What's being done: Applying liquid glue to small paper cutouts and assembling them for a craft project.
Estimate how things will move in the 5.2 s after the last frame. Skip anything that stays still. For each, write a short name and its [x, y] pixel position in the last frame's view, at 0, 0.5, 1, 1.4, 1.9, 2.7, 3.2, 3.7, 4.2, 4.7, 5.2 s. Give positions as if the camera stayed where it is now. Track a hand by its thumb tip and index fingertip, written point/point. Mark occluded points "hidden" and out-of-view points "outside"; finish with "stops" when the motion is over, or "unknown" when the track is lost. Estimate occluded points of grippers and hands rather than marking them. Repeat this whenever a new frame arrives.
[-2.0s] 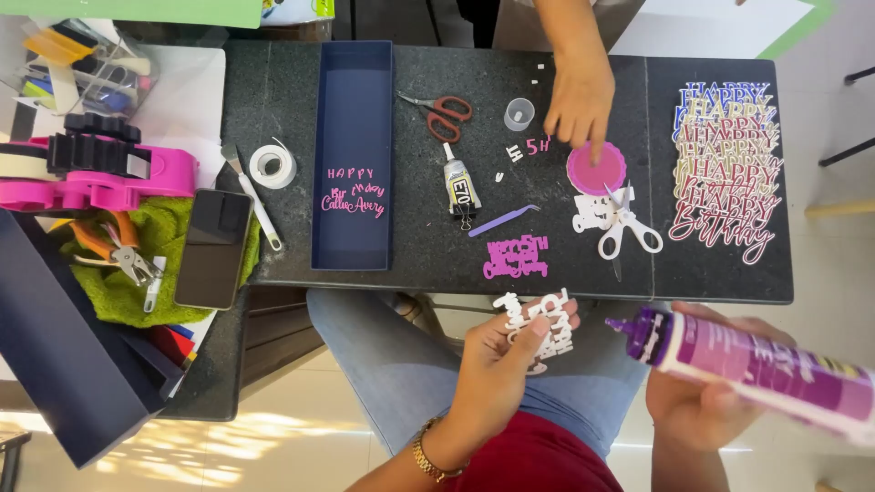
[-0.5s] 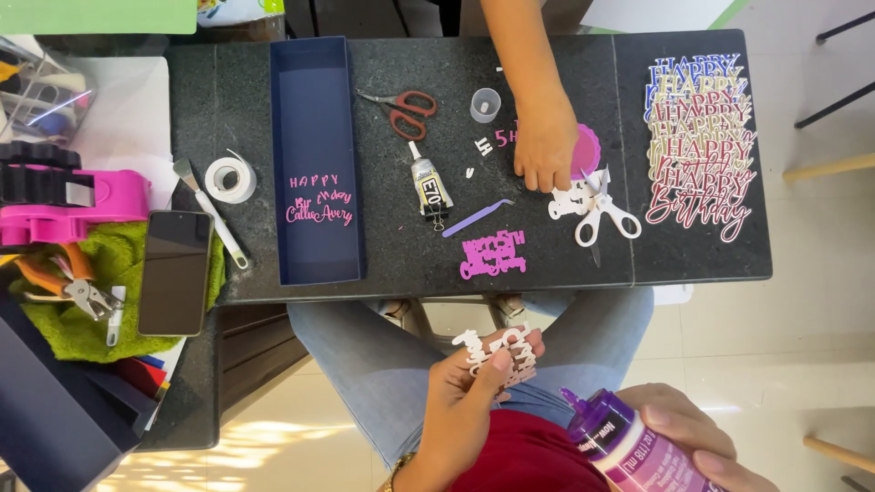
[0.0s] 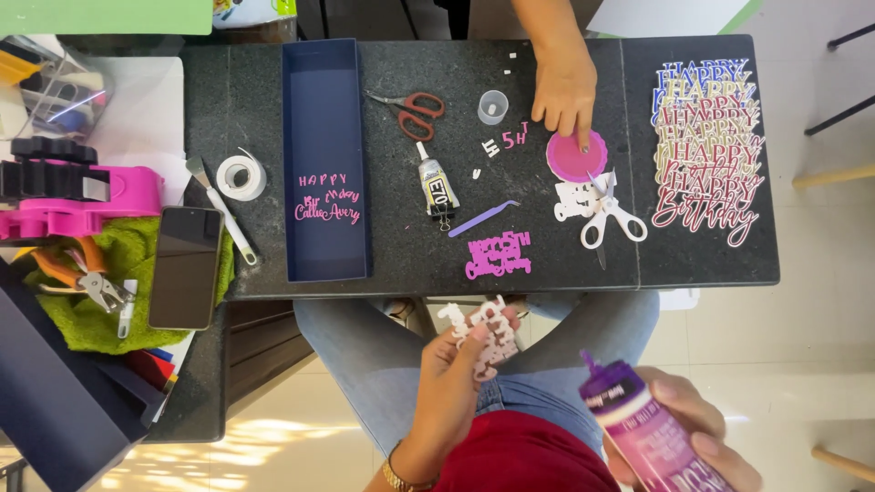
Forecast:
white paper lettering cutout: [484, 335] [441, 319] [441, 321] [441, 321] [442, 319] [441, 320] [471, 321] [567, 352] [594, 392] [601, 398] [601, 399]
purple tacky glue bottle: [649, 437] [606, 415] [604, 413] [599, 416] [597, 413] [592, 412] [638, 394] [749, 457] [711, 468] stops
left hand: [485, 327]/[510, 313] [431, 312]/[453, 290] [430, 314]/[451, 290] [430, 315]/[451, 291] [432, 314]/[450, 289] [431, 314]/[450, 290] [471, 313]/[489, 293] [571, 352]/[598, 325] [604, 399]/[633, 364] [605, 404]/[633, 369] [602, 407]/[630, 371]
right hand: [597, 458]/[698, 434] [557, 425]/[620, 397] [557, 423]/[619, 396] [555, 428]/[612, 399] [555, 425]/[610, 397] [551, 424]/[604, 395] [591, 397]/[656, 373] [775, 428]/[716, 390] [701, 470]/[739, 417] [751, 478]/[737, 423] [748, 486]/[735, 417]

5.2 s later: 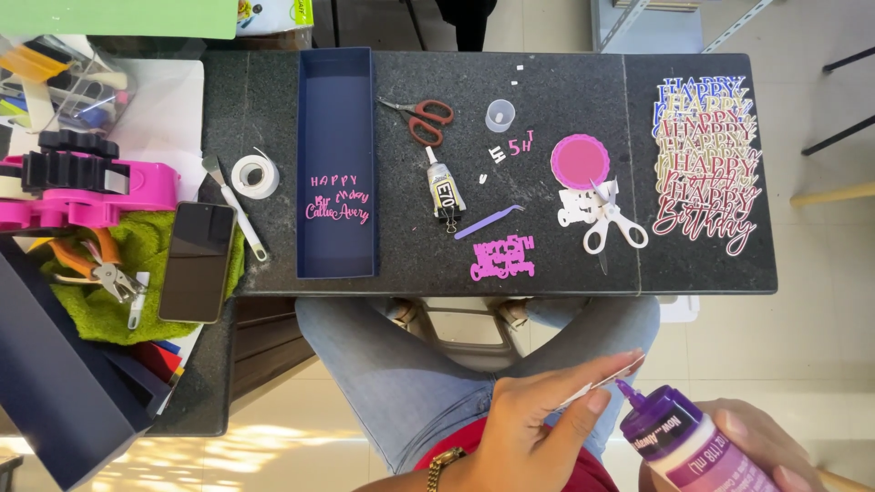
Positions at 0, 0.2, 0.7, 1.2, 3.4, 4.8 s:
purple tacky glue bottle: [704, 459] [704, 459] [703, 459] [710, 459] [730, 447] [689, 459]
right hand: [742, 475]/[729, 409] [743, 458]/[721, 435] [698, 465]/[723, 401] [722, 406]/outside [798, 447]/[749, 401] [723, 483]/[710, 414]

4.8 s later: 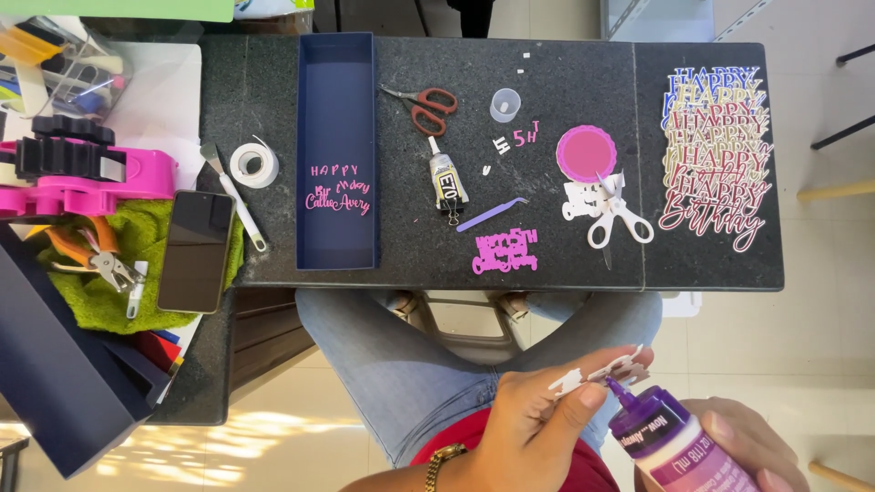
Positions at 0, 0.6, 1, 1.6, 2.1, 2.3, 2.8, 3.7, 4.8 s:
white paper lettering cutout: [602, 372] [592, 361] [597, 361] [597, 364] [595, 360] [595, 360] [595, 360] [589, 360] [586, 360]
purple tacky glue bottle: [690, 461] [751, 455] [705, 452] [702, 447] [697, 448] [692, 447] [705, 448] [703, 444] [685, 454]
left hand: [597, 386]/[633, 349] [581, 365]/[617, 334] [592, 376]/[618, 336] [592, 377]/[619, 338] [589, 374]/[616, 338] [591, 374]/[619, 338] [589, 374]/[618, 339] [583, 373]/[612, 339] [580, 372]/[607, 336]
right hand: [725, 486]/[713, 415] [811, 460]/outside [759, 436]/[714, 438] [773, 463]/[718, 400] [777, 465]/[722, 405] [764, 463]/[720, 406] [778, 455]/[725, 413] [806, 422]/[699, 409] [734, 475]/[717, 414]

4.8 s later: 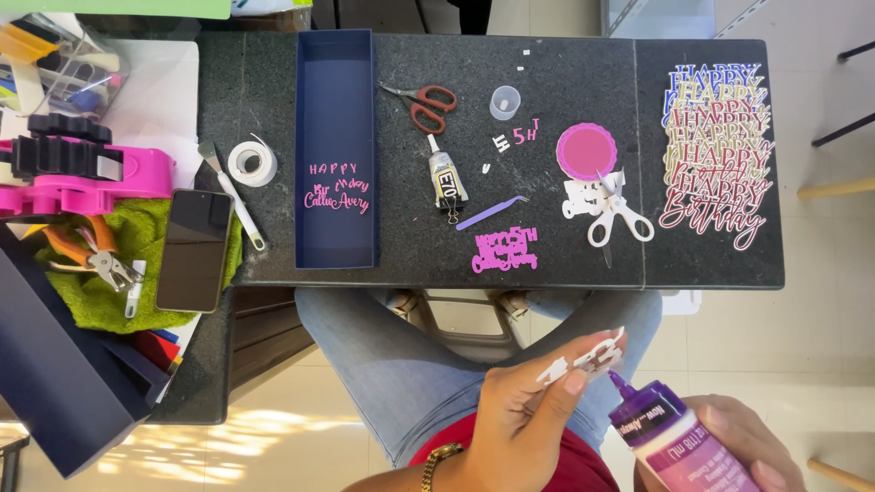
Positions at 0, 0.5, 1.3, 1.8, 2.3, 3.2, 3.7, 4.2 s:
white paper lettering cutout: [588, 359] [590, 361] [585, 359] [580, 356] [576, 348] [569, 338] [566, 356] [558, 377]
left hand: [582, 372]/[609, 335] [583, 371]/[611, 337] [576, 367]/[603, 334] [571, 361]/[595, 326] [567, 357]/[591, 321] [561, 346]/[581, 309] [554, 366]/[574, 323] [548, 389]/[570, 346]
right hand: [735, 475]/[719, 413] [769, 466]/[717, 410] [777, 459]/[722, 409] [663, 438]/[694, 425] [745, 453]/[697, 397] [735, 459]/[722, 394] [767, 452]/[708, 398] [726, 404]/[631, 427]

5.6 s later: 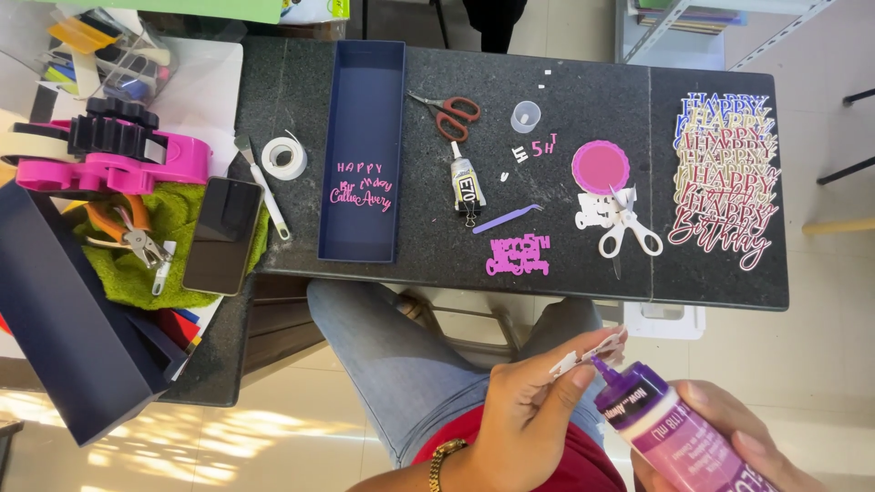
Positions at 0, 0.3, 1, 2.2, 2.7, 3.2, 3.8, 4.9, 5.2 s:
white paper lettering cutout: [593, 351] [594, 351] [549, 314] [591, 340] stops
purple tacky glue bottle: [680, 441] [679, 443] [711, 430] [683, 432] [684, 435] [676, 437] stops
left hand: [587, 369]/[609, 332] [586, 367]/[606, 330] [545, 315]/[557, 292] [576, 361]/[598, 324] [575, 359]/[596, 325] stops
right hand: [725, 422]/[654, 415] [640, 491]/[695, 409] [731, 461]/[720, 418] [727, 417]/[674, 375] [731, 421]/[676, 378] [718, 415]/[652, 391] [723, 429]/[672, 381] [721, 429]/[663, 392] [717, 424]/[650, 402]

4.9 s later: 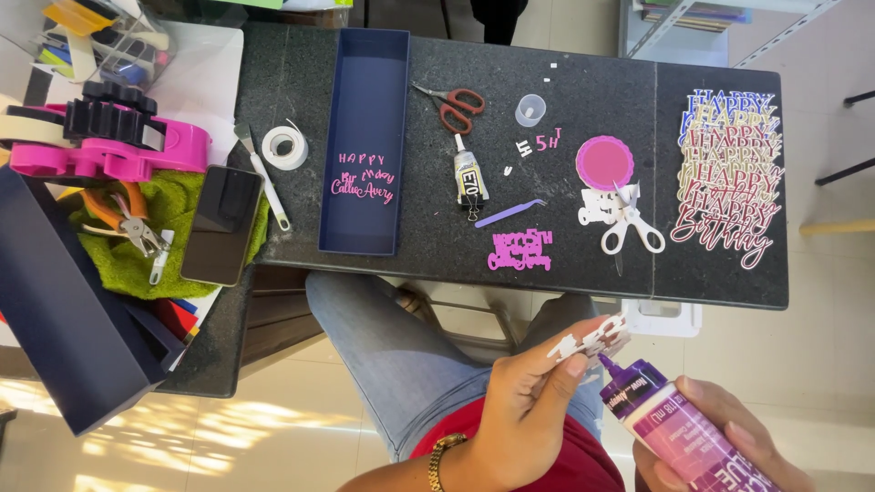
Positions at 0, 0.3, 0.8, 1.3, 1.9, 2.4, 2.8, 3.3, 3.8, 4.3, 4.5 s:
purple tacky glue bottle: [684, 439] [682, 440] [673, 444] [684, 440] [685, 442] [708, 445] [706, 445] [700, 445] [698, 446] [685, 450] [690, 445]
right hand: [726, 427]/[668, 389] [723, 422]/[655, 399] [705, 434]/[662, 400] [721, 417]/[636, 411] [727, 429]/[660, 400] [722, 402]/[647, 432] [746, 420]/[652, 428] [731, 413]/[647, 422] [711, 399]/[638, 433] [714, 408]/[628, 437] [735, 425]/[666, 403]

